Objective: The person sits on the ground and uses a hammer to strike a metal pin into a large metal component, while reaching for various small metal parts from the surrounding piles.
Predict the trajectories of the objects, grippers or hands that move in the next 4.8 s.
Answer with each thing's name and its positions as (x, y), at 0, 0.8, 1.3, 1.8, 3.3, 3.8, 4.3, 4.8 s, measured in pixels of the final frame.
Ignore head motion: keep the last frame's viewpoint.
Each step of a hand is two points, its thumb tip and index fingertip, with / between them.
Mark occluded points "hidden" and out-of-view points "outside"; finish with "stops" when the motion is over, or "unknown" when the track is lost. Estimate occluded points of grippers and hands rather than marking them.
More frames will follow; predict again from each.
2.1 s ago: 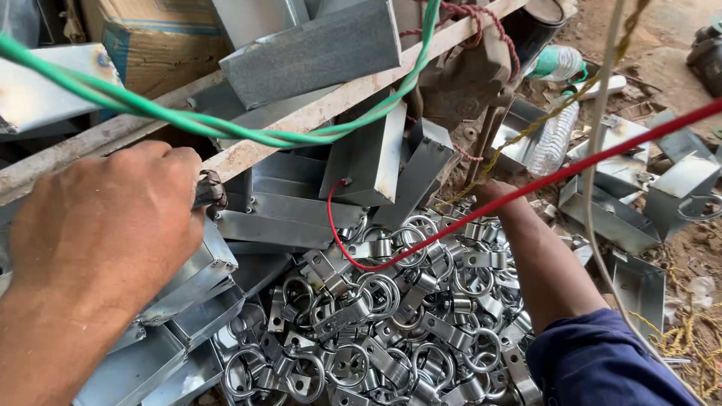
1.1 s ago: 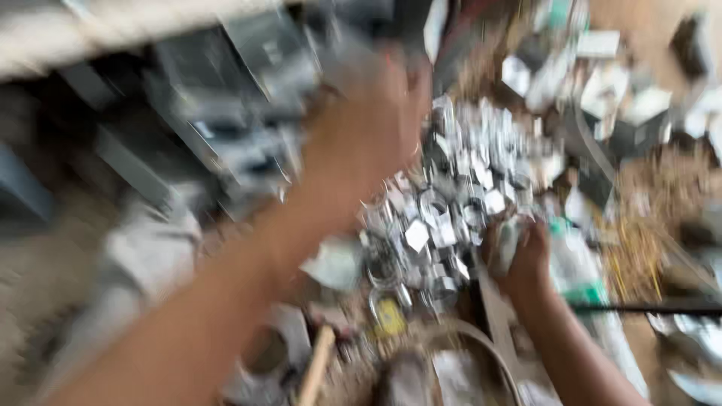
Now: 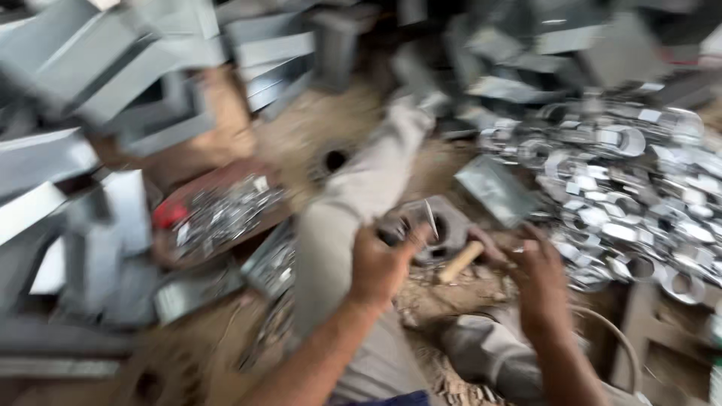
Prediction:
wooden-handled ball-peen hammer: (469, 255) (469, 255) (464, 259) (483, 267) (467, 288) (471, 280) (478, 272) (442, 296)
steel punch pin: (431, 220) hidden hidden (262, 229) hidden hidden hidden hidden
small dark bluish metal piece: (391, 231) (240, 229) (241, 207) (243, 179) (423, 247) (422, 243) (419, 231) (398, 188)
left hand: (421, 232)/(414, 236) (251, 227)/(244, 228) (256, 219)/(243, 214) (275, 182)/(261, 182) (423, 248)/(415, 244) (419, 249)/(416, 243) (418, 228)/(413, 229) (415, 185)/(408, 180)
right hand: (525, 252)/(512, 239) (480, 266)/(484, 261) (467, 271)/(465, 267) (480, 268)/(478, 270) (450, 290)/(460, 302) (455, 289)/(463, 298) (471, 285)/(469, 301) (440, 293)/(457, 307)

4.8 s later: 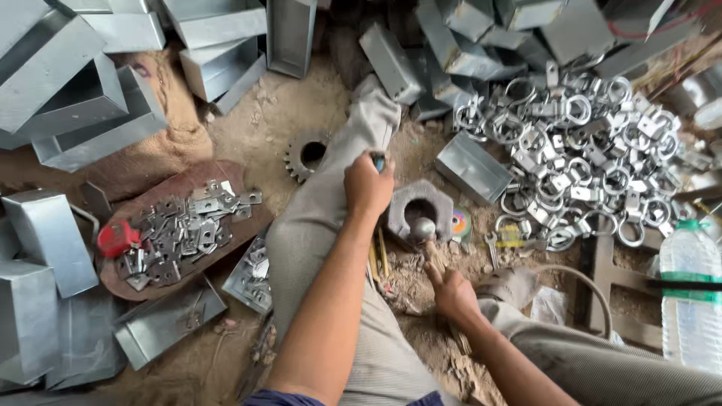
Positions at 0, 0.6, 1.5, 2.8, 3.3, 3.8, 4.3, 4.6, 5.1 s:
wooden-handled ball-peen hammer: (435, 266) (544, 243) (527, 263) (513, 264) (510, 266) (511, 268) (512, 268) (577, 239) (522, 228)
steel punch pin: hidden hidden hidden (456, 191) (451, 187) (453, 190) (457, 192) (459, 201) (455, 208)
small dark bluish metal piece: (379, 162) (409, 231) hidden hidden hidden hidden hidden hidden hidden
left hand: (397, 157)/(389, 153) (399, 231)/(412, 229) (403, 227)/(416, 225) (459, 199)/(459, 193) (458, 198)/(458, 184) (460, 198)/(457, 191) (461, 202)/(456, 196) (461, 210)/(459, 199) (462, 216)/(458, 206)
right hand: (431, 263)/(448, 273) (535, 250)/(527, 269) (516, 263)/(510, 280) (503, 268)/(499, 286) (503, 268)/(497, 287) (504, 269)/(499, 289) (505, 269)/(500, 288) (579, 248)/(561, 269) (518, 233)/(515, 259)

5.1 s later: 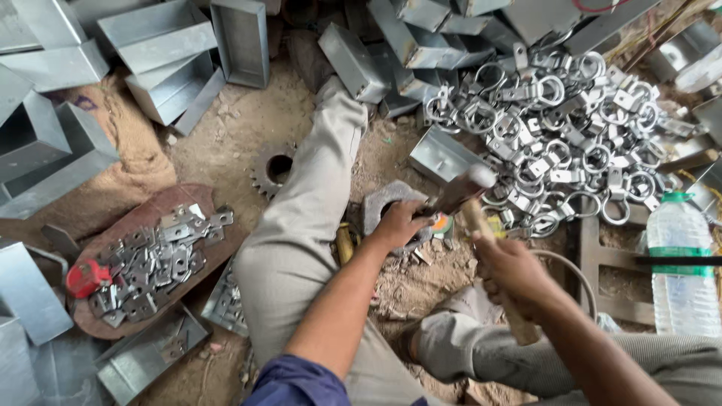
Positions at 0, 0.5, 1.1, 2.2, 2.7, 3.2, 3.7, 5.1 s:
wooden-handled ball-peen hammer: (483, 231) (471, 231) (464, 244) (502, 219) (460, 252) (440, 256) (508, 224) (440, 259)
steel punch pin: (424, 212) (423, 209) (416, 214) (407, 219) (408, 230) (405, 224) (402, 218) (371, 204)
left hand: (431, 220)/(428, 209) (429, 221)/(426, 211) (428, 233)/(426, 213) (410, 228)/(409, 217) (411, 226)/(407, 212) (410, 227)/(406, 214) (409, 231)/(406, 214) (376, 190)/(374, 189)
right hand: (479, 236)/(481, 262) (482, 227)/(482, 251) (467, 247)/(471, 260) (511, 264)/(519, 266) (463, 258)/(466, 281) (451, 257)/(462, 281) (493, 233)/(476, 248) (440, 262)/(444, 293)

